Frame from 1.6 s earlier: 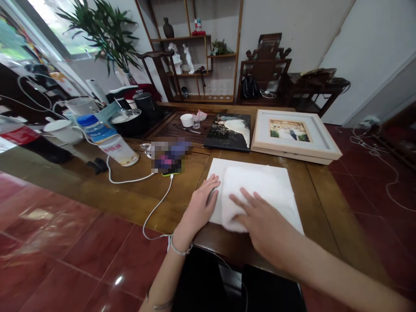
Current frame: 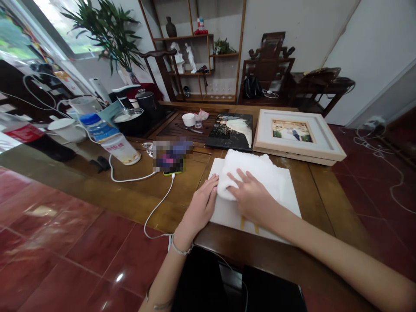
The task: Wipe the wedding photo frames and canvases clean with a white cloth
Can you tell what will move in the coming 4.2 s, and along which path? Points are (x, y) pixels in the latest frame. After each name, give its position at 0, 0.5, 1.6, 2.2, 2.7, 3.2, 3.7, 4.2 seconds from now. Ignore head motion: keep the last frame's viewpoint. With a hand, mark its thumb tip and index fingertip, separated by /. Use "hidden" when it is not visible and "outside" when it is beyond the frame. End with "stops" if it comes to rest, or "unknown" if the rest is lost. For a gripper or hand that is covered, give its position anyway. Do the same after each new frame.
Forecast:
white cloth: (250, 176) (252, 184) (244, 166) (303, 210) (289, 170) (301, 240) (286, 187) (275, 183)
right hand: (242, 199)/(227, 190) (255, 211)/(231, 199) (244, 183)/(225, 180) (309, 241)/(274, 229) (290, 189)/(270, 180) (328, 276)/(303, 278) (287, 218)/(260, 207) (281, 211)/(251, 200)

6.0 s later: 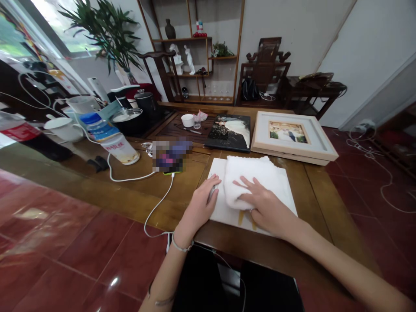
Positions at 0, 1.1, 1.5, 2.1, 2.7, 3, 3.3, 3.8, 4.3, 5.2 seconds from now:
white cloth: (255, 182) (249, 186) (250, 185) (248, 200) (251, 187) (249, 196) (252, 183) (250, 192) (251, 187) (251, 217)
right hand: (260, 210)/(235, 201) (251, 214)/(228, 205) (251, 211)/(229, 201) (247, 230)/(226, 223) (257, 216)/(233, 208) (253, 224)/(228, 216) (255, 211)/(232, 201) (255, 221)/(229, 212) (256, 218)/(232, 210) (259, 252)/(228, 243)

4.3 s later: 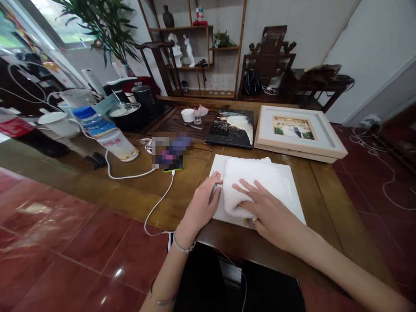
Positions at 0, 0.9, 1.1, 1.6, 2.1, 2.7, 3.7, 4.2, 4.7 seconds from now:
white cloth: (255, 186) (255, 218) (271, 177) (277, 232) (292, 174) (307, 170) (312, 184) (303, 190) (309, 228)
right hand: (260, 218)/(234, 210) (263, 255)/(231, 244) (272, 203)/(249, 193) (277, 277)/(245, 265) (287, 196)/(266, 185) (306, 191)/(285, 181) (309, 207)/(286, 195) (304, 217)/(278, 206) (313, 254)/(279, 240)

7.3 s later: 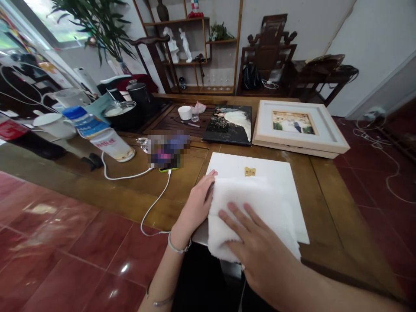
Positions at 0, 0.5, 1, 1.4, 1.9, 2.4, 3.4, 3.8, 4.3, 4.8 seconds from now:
white cloth: (251, 218) (252, 182) (248, 189) (250, 187) (249, 189) (250, 221) (255, 207) (277, 158) (275, 224) (284, 180)
right hand: (237, 260)/(224, 249) (248, 210)/(228, 199) (243, 221)/(225, 211) (240, 219)/(225, 209) (240, 221)/(224, 211) (231, 260)/(219, 244) (264, 239)/(233, 230) (283, 183)/(256, 175) (285, 265)/(255, 259) (284, 204)/(258, 189)

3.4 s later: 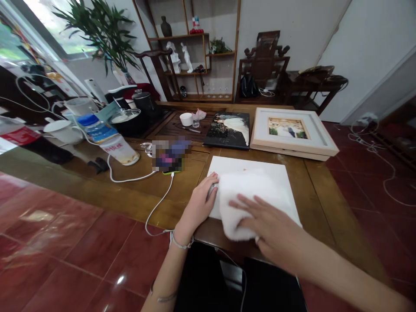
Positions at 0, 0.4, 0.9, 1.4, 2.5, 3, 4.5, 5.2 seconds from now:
white cloth: (254, 205) (272, 160) (272, 221) (279, 180) (293, 217) (289, 169) (296, 181) (261, 189)
right hand: (262, 235)/(233, 228) (278, 183)/(253, 176) (282, 259)/(254, 255) (280, 202)/(256, 190) (297, 255)/(266, 239) (289, 190)/(266, 179) (297, 203)/(271, 191) (267, 218)/(242, 212)

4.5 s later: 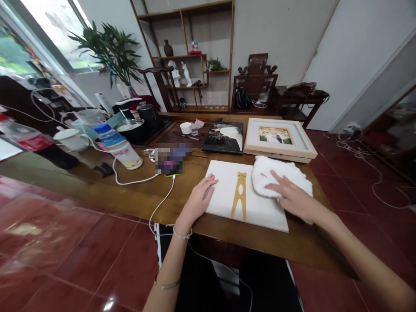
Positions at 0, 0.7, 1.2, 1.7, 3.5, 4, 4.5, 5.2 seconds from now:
white cloth: (281, 179) (252, 187) (233, 188) (285, 202) (295, 211) (283, 178) (277, 199) (277, 199)
white wedding portrait panel with gold stand: (245, 192) (245, 192) (245, 192) (245, 192) (243, 195) (209, 194) (205, 194) (204, 168)
dark wedding photo canvas: (224, 137) (224, 137) (224, 137) (224, 137) (224, 137) (224, 137) (224, 137) (218, 128)
left hand: (213, 188)/(220, 182) (213, 188)/(219, 180) (206, 184)/(210, 174) (207, 185)/(208, 179) (212, 215)/(208, 193) (185, 213)/(186, 198) (186, 210)/(183, 196) (195, 182)/(190, 173)
right hand: (282, 198)/(261, 189) (257, 211)/(236, 207) (234, 215)/(218, 213) (292, 235)/(272, 227) (271, 178)/(267, 179) (278, 200)/(271, 202) (230, 155)/(225, 146) (228, 135)/(225, 132)

